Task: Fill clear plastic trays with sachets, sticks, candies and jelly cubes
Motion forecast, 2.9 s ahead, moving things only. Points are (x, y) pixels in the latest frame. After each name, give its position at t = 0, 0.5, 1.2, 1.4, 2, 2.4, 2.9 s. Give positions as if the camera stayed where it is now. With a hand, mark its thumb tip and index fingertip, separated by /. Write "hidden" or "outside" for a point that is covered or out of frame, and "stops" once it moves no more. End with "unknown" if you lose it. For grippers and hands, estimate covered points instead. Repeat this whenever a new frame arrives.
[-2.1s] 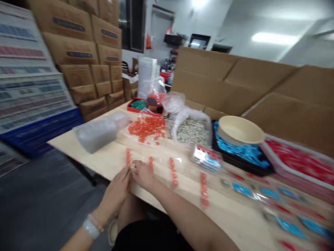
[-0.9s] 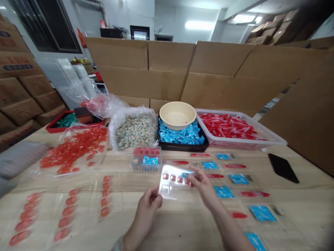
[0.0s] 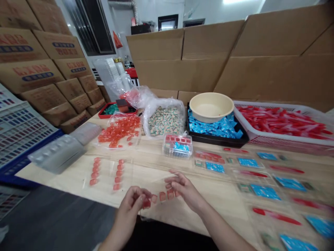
clear tray of red jelly cubes: (162, 197) (170, 192) (188, 190) (188, 190) (179, 191) (181, 196) (178, 192)
red jelly cube: (147, 204) (161, 214) (171, 211) (179, 199) hidden hidden hidden
left hand: (144, 194)/(143, 200) (153, 216)/(154, 214) (169, 209)/(172, 212) (177, 198)/(180, 195) (183, 208)/(182, 190) (179, 195)/(180, 196) (166, 173)/(166, 177)
right hand: (172, 186)/(170, 174) (181, 177)/(180, 176) (178, 212)/(174, 209) (181, 195)/(183, 194) (181, 181)/(177, 178) (182, 178)/(178, 179) (193, 205)/(187, 199)

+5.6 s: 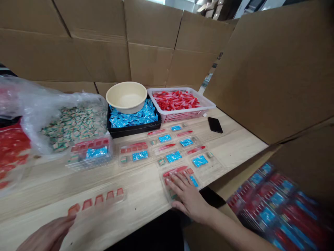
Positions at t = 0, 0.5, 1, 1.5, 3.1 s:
clear tray of red jelly cubes: hidden (157, 156) (167, 155) (163, 153) (155, 160)
right hand: (173, 207)/(167, 182) (166, 155)/(164, 154) (168, 149)/(164, 150) (171, 153)/(168, 149) (102, 194)/(99, 184)

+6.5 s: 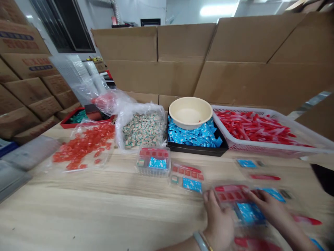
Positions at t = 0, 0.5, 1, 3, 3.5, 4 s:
clear tray of red jelly cubes: (237, 200) (235, 194) (219, 170) (243, 224) (217, 199) (212, 205)
clear tray with blue sachet and red stick: (242, 211) (239, 204) (221, 177) (245, 234) (219, 209) (213, 216)
right hand: (244, 190)/(250, 198) (244, 183)/(251, 193) (237, 166)/(245, 172) (276, 225)/(260, 207) (235, 194)/(227, 187) (234, 206)/(228, 190)

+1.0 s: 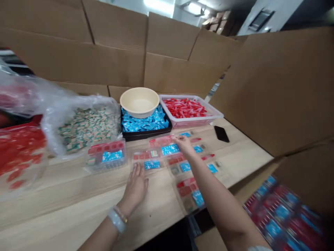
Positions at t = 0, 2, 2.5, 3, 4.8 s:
clear tray of red jelly cubes: (165, 144) (180, 174) (165, 166) (161, 171) (145, 132)
clear tray with blue sachet and red stick: (166, 149) (181, 179) (167, 172) (162, 178) (147, 136)
stack of filled clear trays: (107, 155) (107, 155) (107, 155) (107, 155) (147, 146)
left hand: (145, 176)/(145, 164) (174, 170)/(164, 160) (153, 164)/(154, 164) (139, 167)/(148, 163) unknown
right hand: (174, 137)/(179, 140) (194, 165)/(189, 159) (174, 157)/(171, 154) (172, 164)/(171, 156) (151, 125)/(148, 129)

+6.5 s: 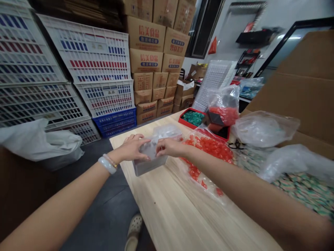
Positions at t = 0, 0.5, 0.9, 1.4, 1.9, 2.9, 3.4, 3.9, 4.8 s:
empty clear plastic tray: hidden (148, 147) (208, 220) outside stops
empty clear plastic tray: hidden hidden hidden (149, 151) (146, 152) outside (207, 246) (207, 246) hidden
empty clear plastic tray: hidden hidden hidden hidden hidden hidden (148, 147) (151, 149) outside
left hand: (149, 160)/(151, 141) (150, 158)/(152, 157) (150, 164)/(150, 140) (147, 161)/(151, 142) unknown
right hand: (158, 156)/(157, 155) (158, 155)/(156, 157) (221, 249)/outside (154, 156)/(155, 157) (153, 159)/(154, 158) outside (154, 154)/(154, 154) (156, 152)/(155, 149) unknown

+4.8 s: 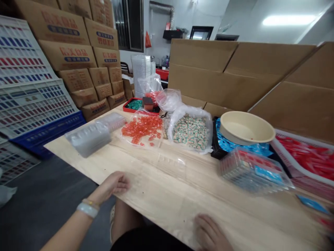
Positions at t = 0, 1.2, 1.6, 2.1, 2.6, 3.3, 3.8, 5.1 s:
empty clear plastic tray: (137, 185) (139, 167) stops
red jelly cube: hidden hidden hidden (161, 133) (158, 143) (156, 162) (158, 160) (158, 160)
red jelly cube: hidden hidden hidden hidden hidden hidden (155, 139) (164, 160)
left hand: (126, 173)/(127, 178) (147, 134)/(147, 127) (146, 132)/(147, 132) (149, 130)/(150, 130) (158, 142)/(159, 147) (152, 163)/(156, 160) (153, 141)/(154, 140) (152, 144)/(152, 145)
right hand: (197, 241)/(192, 230) (157, 127)/(155, 125) (158, 132)/(156, 129) (163, 132)/(161, 132) (158, 144)/(159, 144) (159, 165)/(158, 165) (157, 142)/(154, 141) (164, 160)/(163, 162)

